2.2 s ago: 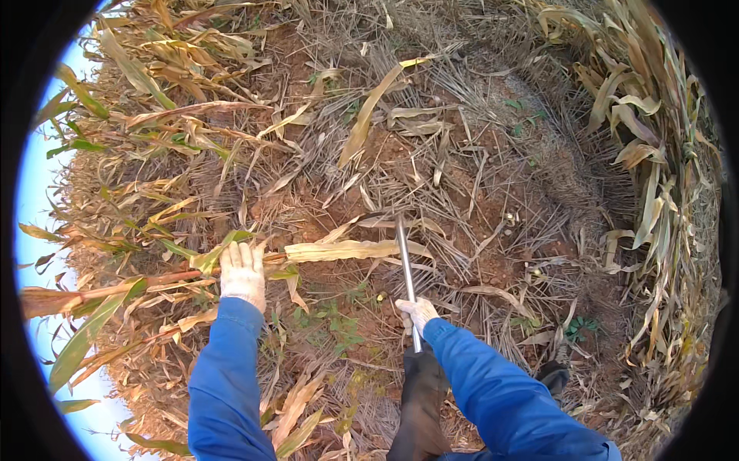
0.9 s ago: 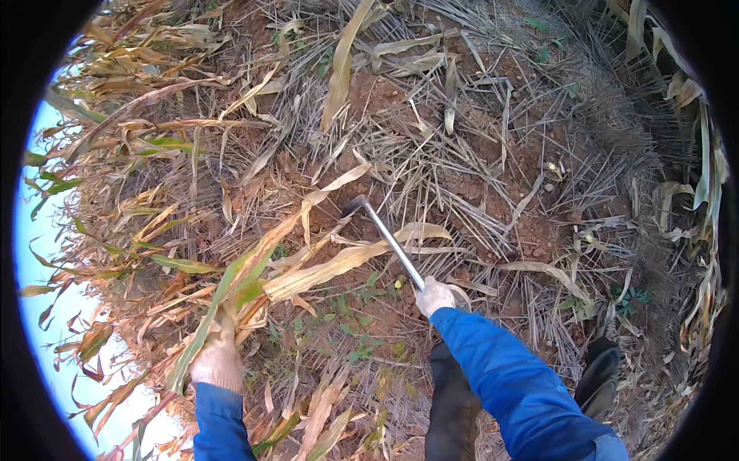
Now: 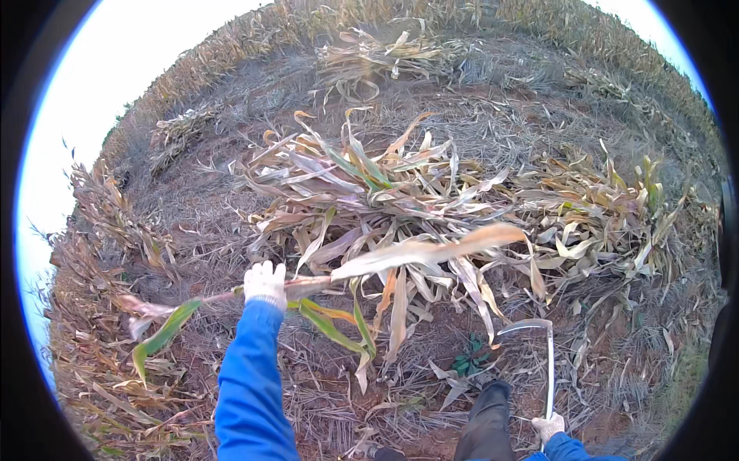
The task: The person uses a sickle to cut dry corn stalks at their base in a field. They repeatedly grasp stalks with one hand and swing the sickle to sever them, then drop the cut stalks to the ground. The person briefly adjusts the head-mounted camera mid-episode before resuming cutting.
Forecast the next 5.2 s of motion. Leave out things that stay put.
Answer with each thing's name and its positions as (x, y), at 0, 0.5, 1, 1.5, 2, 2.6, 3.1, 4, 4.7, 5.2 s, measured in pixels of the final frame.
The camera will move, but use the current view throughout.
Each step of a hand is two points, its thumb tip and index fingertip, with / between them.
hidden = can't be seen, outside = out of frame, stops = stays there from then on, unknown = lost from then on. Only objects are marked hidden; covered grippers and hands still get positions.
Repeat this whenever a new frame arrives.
sickle with metal handle: (551, 363) (569, 285) (441, 350) outside outside outside outside outside outside outside
dry corn stalk with a green leaf: (294, 286) (367, 268) stops
left hand: (292, 294)/(289, 279) outside/(455, 458) outside outside outside unknown
right hand: (534, 422)/(540, 422) (574, 339)/(579, 337) (487, 368)/(493, 362) outside outside outside outside outside outside outside

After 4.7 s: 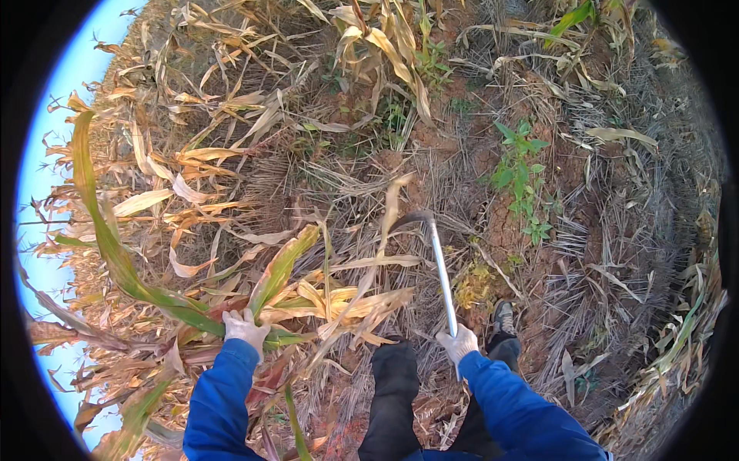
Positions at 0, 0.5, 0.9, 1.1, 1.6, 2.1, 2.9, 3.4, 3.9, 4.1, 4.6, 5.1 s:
sickle with metal handle: (442, 271) (366, 271) (464, 315) (576, 321) outside outside (629, 407) (394, 381) (345, 351) (354, 354) (427, 367) (577, 450)
corn stalk with green and yellow leaves: (237, 328) (228, 327) (254, 377) (391, 325) (633, 413) hidden hidden hidden hidden hidden hidden hidden
corn stalk with reddish leaves: outside outside outside outside outside outside outside outside (265, 424) (268, 424) (269, 454) outside
left hand: (254, 347)/(260, 325) (236, 333)/(236, 296) (251, 398)/(227, 371) (264, 440)/(243, 395) (626, 391)/(651, 362) unknown
right hand: (437, 335)/(449, 338) (375, 314)/(385, 315) (457, 369)/(469, 371) (548, 376)/(553, 378) outside outside (593, 434)/(589, 437) (423, 426)/(437, 418) (364, 381)/(375, 377) (375, 385)/(383, 381) (437, 414)/(444, 413) outside

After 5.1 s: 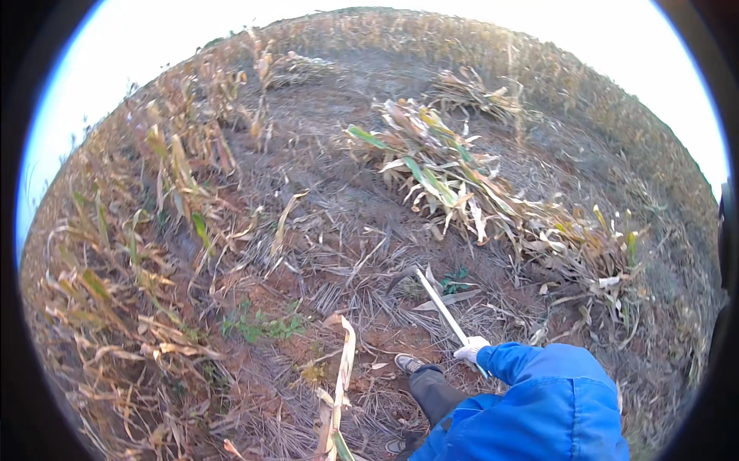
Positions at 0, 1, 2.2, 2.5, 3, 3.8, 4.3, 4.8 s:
sickle with metal handle: (440, 305) hidden (303, 265) (269, 248) (220, 247) (191, 309) (204, 305) (194, 331)
bunch of leafy corn stalks: hidden hidden (121, 269) (121, 269) (121, 269) (135, 290) (141, 319) (145, 349)
left hand: outside (493, 256)/(499, 248) (239, 406)/(236, 404) (228, 360)/(227, 359) (187, 288)/(183, 290) (143, 300)/(142, 297) (144, 324)/(141, 327) (147, 358)/(147, 359)
right hand: (453, 356)/(463, 358) (535, 334)/(536, 337) (316, 303)/(321, 303) (280, 273)/(285, 275) (229, 257)/(236, 256) (193, 321)/(199, 322) (203, 318)/(207, 320) (202, 337)/(209, 337)

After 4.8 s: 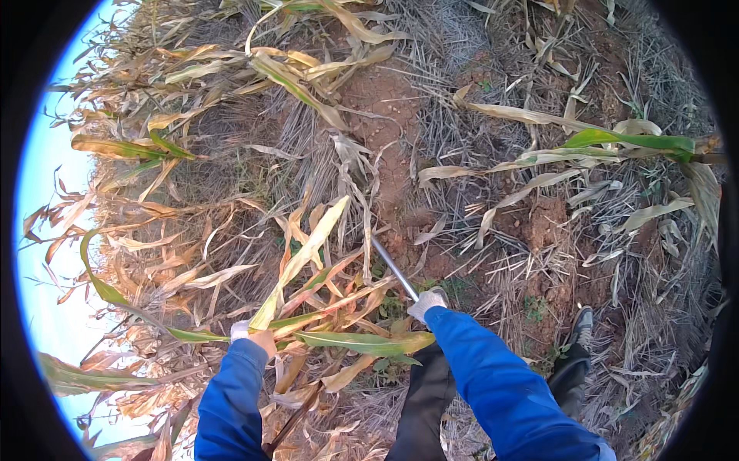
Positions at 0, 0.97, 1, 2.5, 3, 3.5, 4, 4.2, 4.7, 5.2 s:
sickle with metal handle: (393, 266) (405, 310) (401, 309) outside outside hidden hidden hidden (640, 226) (627, 295)
bunch of leafy corn stalks: (266, 334) (308, 432) (306, 434) hidden hidden hidden hidden hidden hidden hidden
thin corn stalk with pink stem: (676, 153) (676, 153) (676, 153) (676, 153) (676, 153) (676, 153) (676, 153) (676, 153) (677, 137) (586, 141)
left hand: (267, 336)/(265, 326) (312, 430)/(309, 425) (308, 429)/(307, 424) unknown
right hand: (410, 310)/(420, 306) (428, 358)/(439, 352) (426, 356)/(436, 351) outside outside (649, 450)/(643, 454) unknown

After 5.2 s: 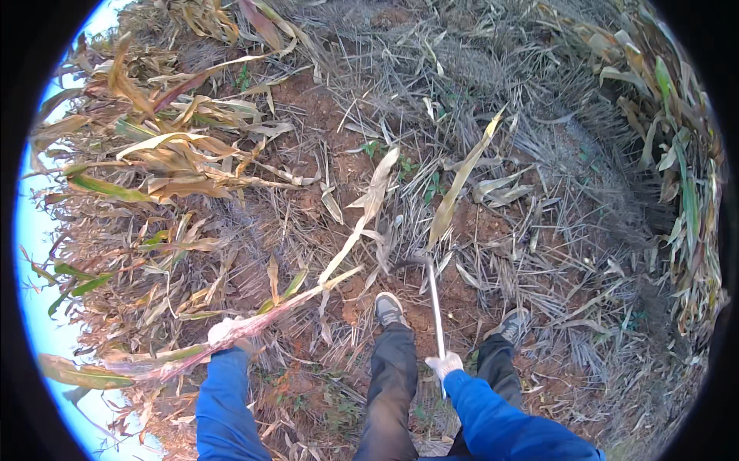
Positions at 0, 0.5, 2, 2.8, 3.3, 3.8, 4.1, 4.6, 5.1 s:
sickle with metal handle: (436, 305) (525, 220) (535, 252) (615, 432) (692, 269) (640, 228) (661, 238) (675, 249) (665, 254)
thin corn stalk with pink stem: (237, 334) (212, 284) (312, 186) hidden hidden hidden hidden hidden hidden
left hand: (250, 329)/(244, 327) (204, 280)/(195, 282) (196, 237)/(202, 196) unknown
right hand: (426, 356)/(434, 359) (511, 311)/(519, 313) (502, 314)/(506, 330) (566, 457)/(558, 459) (647, 381)/(640, 382) (611, 365)/(611, 357) (620, 364)/(620, 363) (624, 375)/(623, 371) (610, 390)/(613, 383)

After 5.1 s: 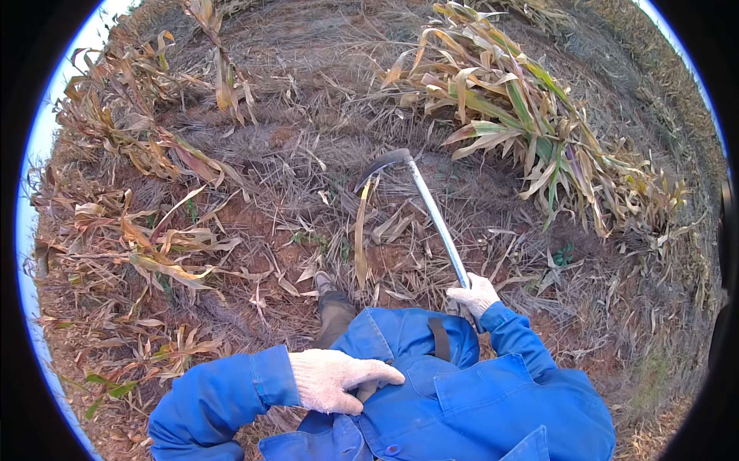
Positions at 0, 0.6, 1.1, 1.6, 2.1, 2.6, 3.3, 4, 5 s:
sickle with metal handle: (435, 214) (403, 209) (299, 231) (356, 223) (357, 209) (336, 268) (347, 273) (356, 247) (336, 233)
left hand: (356, 409)/(400, 376) (344, 390)/(377, 359) (335, 370)/(336, 351) (354, 360)/(362, 341) (384, 357)/(394, 349) (368, 364)/(370, 358) (366, 336)/(371, 323) (366, 325)/(369, 321) (354, 322)/(357, 308)
right hand: (449, 292)/(459, 290) (430, 307)/(437, 303) (387, 359)/(377, 339) (445, 370)/(437, 355) (439, 349)/(429, 332) (409, 355)/(401, 341) (381, 321)/(379, 314) (387, 312)/(381, 300) (367, 312)/(360, 296)

